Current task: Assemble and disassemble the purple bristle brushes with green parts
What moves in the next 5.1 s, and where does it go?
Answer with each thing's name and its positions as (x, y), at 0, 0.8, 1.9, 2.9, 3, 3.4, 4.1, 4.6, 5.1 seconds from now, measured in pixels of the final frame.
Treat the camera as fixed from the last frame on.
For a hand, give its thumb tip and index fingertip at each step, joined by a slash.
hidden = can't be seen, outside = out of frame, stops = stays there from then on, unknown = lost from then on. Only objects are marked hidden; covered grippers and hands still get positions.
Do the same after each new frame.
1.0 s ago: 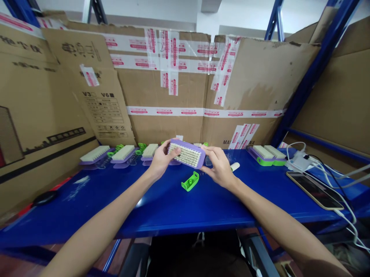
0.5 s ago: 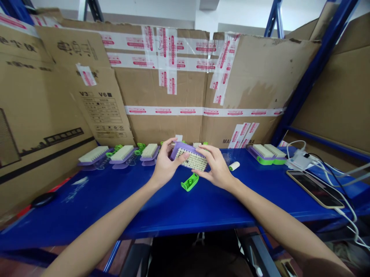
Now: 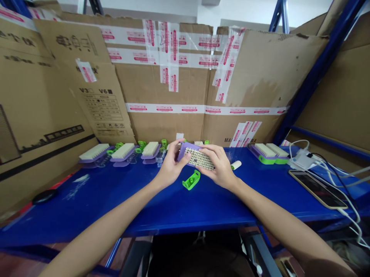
left hand: (190, 154)/(185, 141) (196, 172)/(184, 139) (196, 172)/(187, 145) (196, 172)/(189, 146) (196, 172)/(189, 146) (196, 164)/(182, 138) (188, 151)/(187, 144) (185, 146)/(187, 144) (182, 146)/(187, 144)
right hand: (196, 166)/(197, 150) (199, 165)/(198, 151) (197, 168)/(198, 151) (199, 165)/(198, 160) (199, 165)/(198, 160) (200, 162)/(201, 149) (193, 174)/(196, 148) (196, 165)/(202, 145) (197, 165)/(199, 147)

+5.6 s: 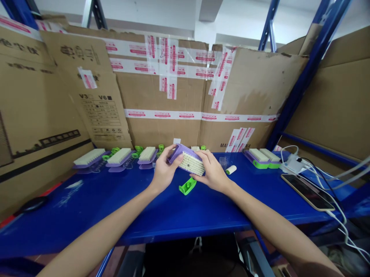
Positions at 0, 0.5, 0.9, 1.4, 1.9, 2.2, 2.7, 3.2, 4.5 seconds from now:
purple bristle brush: (188, 161) (191, 160) (192, 161) (194, 157) (187, 157) (187, 157) (192, 161) (224, 138) (227, 161)
left hand: (182, 154)/(178, 146) (187, 165)/(178, 144) (185, 165)/(177, 143) (186, 163)/(182, 147) (172, 146)/(180, 152) (183, 156)/(176, 144) (191, 165)/(181, 145) (186, 159)/(181, 145) (188, 163)/(185, 150)
right hand: (191, 175)/(193, 152) (195, 170)/(198, 149) (194, 177)/(200, 151) (200, 170)/(212, 146) (196, 172)/(207, 149) (194, 171)/(204, 147) (195, 176)/(196, 152) (225, 148)/(230, 133) (232, 166)/(227, 155)

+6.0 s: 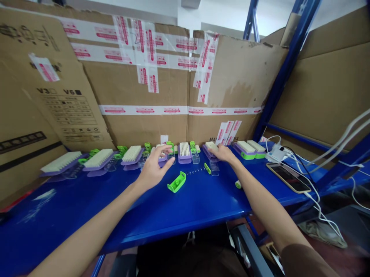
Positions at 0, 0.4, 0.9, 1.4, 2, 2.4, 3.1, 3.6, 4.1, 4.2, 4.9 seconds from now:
left hand: (173, 158)/(172, 147) (174, 159)/(174, 150) (181, 172)/(180, 170) (180, 173)/(183, 171) (180, 173)/(178, 176) (180, 172)/(176, 175) (181, 173)/(176, 175) (182, 172)/(183, 173) (183, 174)/(183, 177) (183, 174)/(182, 177) (178, 167)/(177, 173)
right hand: (208, 149)/(215, 149) (207, 152)/(213, 153) (204, 151)/(211, 150) (206, 145)/(213, 147) (208, 146)/(213, 147) (211, 145)/(213, 145) (211, 142)/(211, 144) (200, 151)/(203, 155) (204, 150)/(209, 155) (205, 151)/(210, 155) (198, 172)/(198, 171)

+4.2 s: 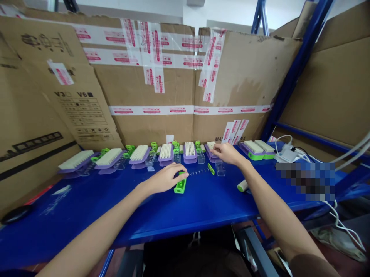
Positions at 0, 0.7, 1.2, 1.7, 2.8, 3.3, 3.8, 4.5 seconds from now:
metal spring with green end plate: (205, 171) (203, 173) (201, 176) (198, 181) (195, 182) (195, 180) (192, 183) (186, 183)
left hand: (188, 174)/(187, 177) (183, 167)/(183, 172) (183, 169)/(182, 173) (181, 168)/(181, 171) (181, 169)/(182, 171) (181, 169)/(182, 171) (188, 178)/(187, 174) (188, 173)/(187, 175)
right hand: (210, 151)/(216, 155) (203, 172)/(204, 172) (200, 176)/(205, 175) (196, 182)/(203, 181) (194, 178)/(194, 178) (196, 175)/(196, 178) (192, 176)/(191, 176) (190, 173)/(190, 175)

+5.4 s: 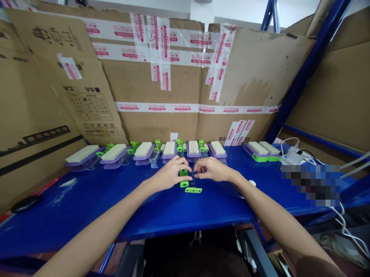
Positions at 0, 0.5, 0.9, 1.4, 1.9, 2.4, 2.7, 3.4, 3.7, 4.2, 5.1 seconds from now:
left hand: (192, 178)/(192, 173) (190, 177)/(191, 173) (188, 171)/(188, 167) (184, 169)/(182, 168) (183, 167)/(182, 166) (182, 167)/(180, 169) (183, 166)/(182, 170) (184, 168)/(181, 170) (186, 168)/(180, 171) (185, 167)/(180, 171) (183, 164)/(181, 165)
right hand: (195, 177)/(194, 174) (197, 180)/(196, 175) (198, 180)/(198, 174) (204, 174)/(205, 173) (218, 164)/(218, 166) (221, 165)/(229, 166) (220, 163)/(230, 165) (219, 162)/(229, 166) (219, 163)/(230, 166) (217, 166)/(228, 168) (218, 169)/(225, 168)

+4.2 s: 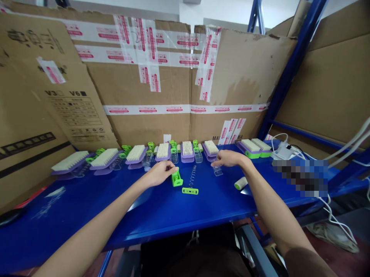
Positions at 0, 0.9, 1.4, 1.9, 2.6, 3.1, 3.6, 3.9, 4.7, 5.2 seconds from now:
green plastic housing: (176, 178) (176, 177) (176, 178) (176, 177) (177, 170) (185, 163) (221, 133) (223, 142) (217, 143) (218, 145)
left hand: (180, 168)/(174, 173) (177, 165)/(175, 167) (176, 165)/(176, 166) (177, 165)/(175, 168) (173, 162)/(171, 166) (177, 158)/(173, 166) (180, 165)/(178, 168) (180, 166)/(178, 169) (182, 170)/(180, 172) (182, 172)/(180, 173)
right hand: (211, 165)/(222, 167) (212, 168)/(219, 167) (212, 167)/(218, 167) (214, 168)/(219, 167) (188, 177)/(189, 168) (191, 167)/(192, 164) (222, 137)/(225, 137) (225, 145)/(225, 146) (221, 150)/(219, 149) (224, 153)/(218, 148)

